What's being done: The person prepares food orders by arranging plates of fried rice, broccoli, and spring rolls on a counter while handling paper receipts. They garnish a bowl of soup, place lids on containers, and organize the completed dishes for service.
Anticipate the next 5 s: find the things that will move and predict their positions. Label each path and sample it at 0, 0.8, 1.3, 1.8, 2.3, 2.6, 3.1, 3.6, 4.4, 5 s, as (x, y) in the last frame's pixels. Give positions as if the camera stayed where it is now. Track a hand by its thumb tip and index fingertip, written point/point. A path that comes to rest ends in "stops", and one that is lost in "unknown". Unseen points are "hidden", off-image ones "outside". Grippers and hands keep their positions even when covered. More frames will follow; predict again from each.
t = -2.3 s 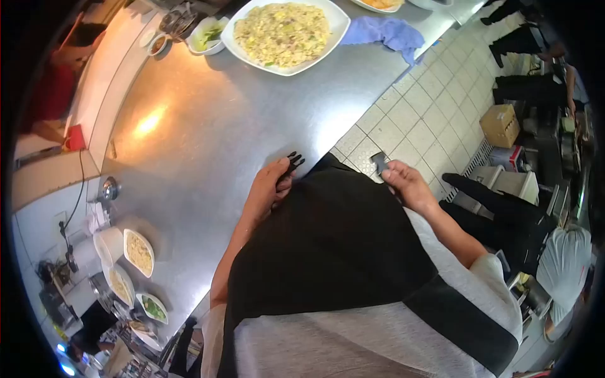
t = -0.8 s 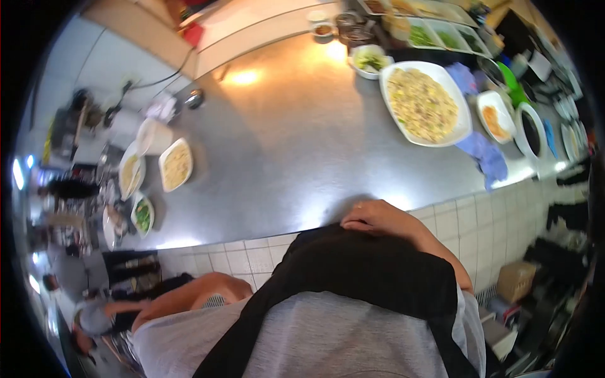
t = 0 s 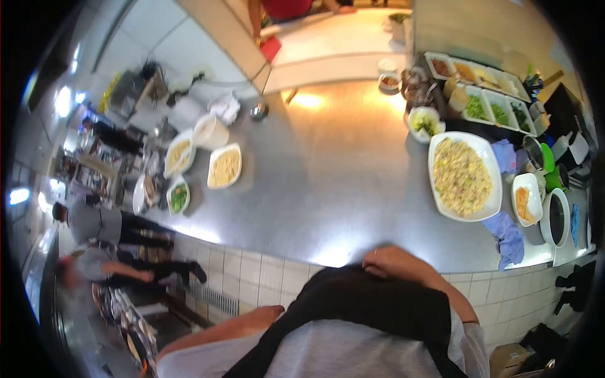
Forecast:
left hand: (289, 316)/(291, 310) (295, 329)/(294, 322) (289, 363)/(288, 355) (292, 376)/(291, 369) (298, 372)/(295, 368) (301, 365)/(299, 364) (301, 358)/(298, 358) (296, 355)/(291, 355) (307, 360)/(304, 356) (176, 214)/(181, 214)
right hand: (370, 270)/(369, 266) (374, 272)/(373, 269) (364, 280)/(364, 278) (351, 292)/(347, 290) (344, 294)/(339, 291) (344, 292)/(340, 289) (345, 289)/(340, 287) (345, 289)/(341, 287) (336, 294)/(334, 290) (366, 282)/(361, 272)

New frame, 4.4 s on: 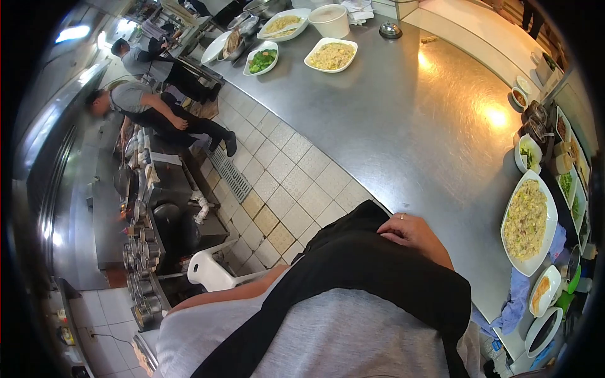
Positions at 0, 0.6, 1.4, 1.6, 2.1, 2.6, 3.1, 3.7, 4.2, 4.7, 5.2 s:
white square bowl of broccoli: (262, 60) (262, 60) (273, 92) (317, 106) (463, 162) (477, 165) stops
squeeze bottle of brown sauce: (562, 162) (562, 162) (562, 162) (562, 162) (569, 156) (523, 183) (518, 184) (562, 160) stops
metal tongs: hidden hidden hidden hidden hidden hidden hidden hidden (572, 265) (531, 182) (490, 157)
left hand: (295, 283)/(294, 276) (250, 74)/(255, 77) (252, 105)/(256, 102) (291, 115)/(296, 109) (442, 173)/(444, 163) (446, 178)/(451, 174) (436, 174)/(441, 173) (439, 176)/(443, 175) (447, 170)/(447, 170) (456, 168)/(457, 171) (455, 169)/(454, 174)
right hand: (384, 236)/(383, 230) (406, 244)/(406, 231) (488, 226)/(491, 216) (555, 193)/(565, 195) (561, 153)/(571, 159) (527, 188)/(527, 177) (514, 200)/(522, 182) (559, 169)/(569, 170) (573, 274)/(574, 274) (541, 204)/(542, 190) (505, 171)/(499, 162)

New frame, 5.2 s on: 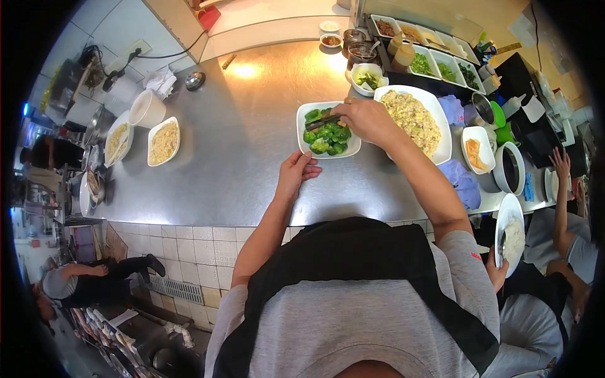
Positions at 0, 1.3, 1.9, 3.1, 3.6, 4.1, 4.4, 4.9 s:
white square bowl of broccoli: (328, 130) (314, 140) (238, 157) stops
large white plate of fried rice: (413, 125) (413, 125) (416, 125) (309, 145) stops
metal tongs: (326, 120) (487, 103) hidden hidden hidden hidden hidden hidden
left hand: (308, 153)/(313, 156) (293, 159)/(300, 160) (283, 163)/(285, 159) (197, 170)/(190, 165) unknown
right hand: (347, 118)/(337, 115) (479, 104)/(477, 105) (450, 109)/(448, 113) (385, 124)/(381, 115) unknown

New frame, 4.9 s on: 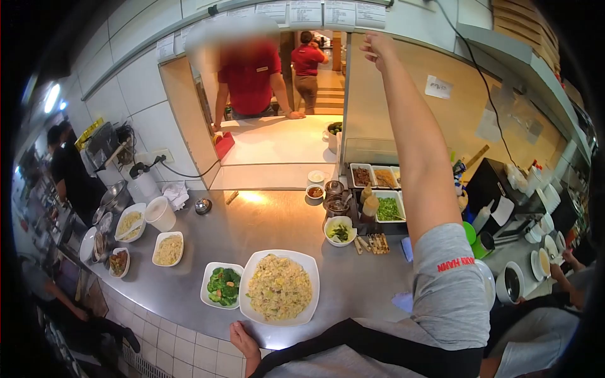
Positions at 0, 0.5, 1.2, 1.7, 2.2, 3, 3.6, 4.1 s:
translucent white squeeze bottle: (482, 217) (482, 217) (482, 217) (484, 215) (414, 222) (400, 228) stops
white paper receipt: (371, 15) (333, 34) (328, 264) (344, 276) (365, 269) (380, 266) (381, 264) (381, 274)
left hand: (235, 323)/(244, 328) (230, 316)/(237, 320) (323, 263)/(318, 252) (348, 278)/(344, 269) (367, 275)/(365, 265) (384, 271)/(383, 265) (383, 272)/(382, 265) (378, 276)/(382, 262)
right hand: (366, 35)/(362, 34) (336, 42)/(334, 43) (467, 193)/(468, 194) (484, 208)/(493, 205) (421, 224)/(424, 208) (467, 209)/(466, 212) (472, 219)/(475, 220) (429, 233)/(430, 231)

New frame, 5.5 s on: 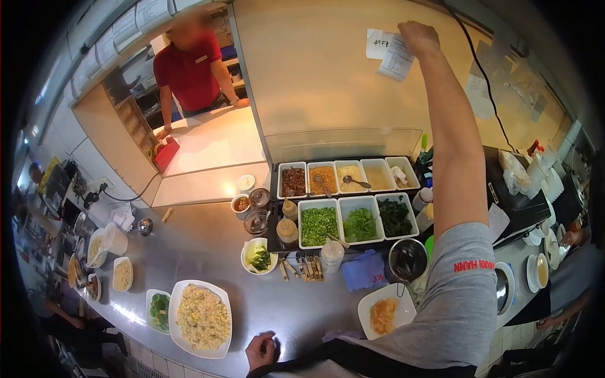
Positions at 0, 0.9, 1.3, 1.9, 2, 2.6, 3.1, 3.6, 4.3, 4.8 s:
white paper receipt: (397, 59) (405, 46) (414, 44) stops
white paper receipt: hidden hidden outside (154, 25) (118, 132) (209, 346) (214, 351) (236, 352) (254, 358) (309, 361)
left hand: (272, 341)/(273, 336) (272, 340)/(271, 336) (275, 347)/(276, 339) (161, 331)/(164, 320) (139, 318)/(141, 304) (203, 336)/(202, 323) (217, 346)/(219, 338) (236, 349)/(238, 341) (253, 356)/(257, 347) (307, 358)/(315, 351)
right hand: (409, 34)/(406, 32) (412, 26)/(412, 19) (300, 26)/(294, 17) (148, 36)/(150, 36) (126, 138)/(128, 143) (440, 211)/(442, 208) (443, 215)/(446, 218) (449, 227)/(450, 227) (446, 228)/(446, 226) (311, 344)/(317, 335)

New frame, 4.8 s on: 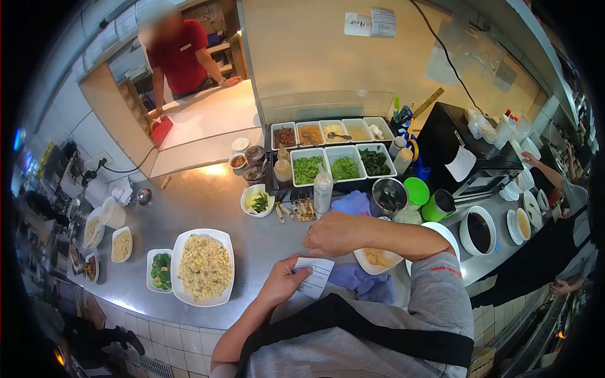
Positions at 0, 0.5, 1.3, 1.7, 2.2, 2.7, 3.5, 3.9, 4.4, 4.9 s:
white paper receipt: (313, 275) (315, 265) (334, 71) (347, 26) (342, 20) (338, 19) stops
left hand: (310, 271)/(317, 265) (312, 258)/(316, 253) (273, 274)/(275, 271) (272, 273)/(273, 272) (273, 274)/(274, 272) (274, 274)/(275, 271) (277, 278)/(275, 274) (161, 274)/(162, 271) (103, 280)/(106, 276) (99, 276)/(104, 274)
right hand: (313, 251)/(318, 243) (316, 248)/(321, 237) (333, 57)/(331, 57) (345, 5)/(345, 3) outside (345, 3)/outside (352, 14)/(352, 7) (288, 98)/(279, 87) (380, 238)/(383, 231) (369, 257)/(371, 255)

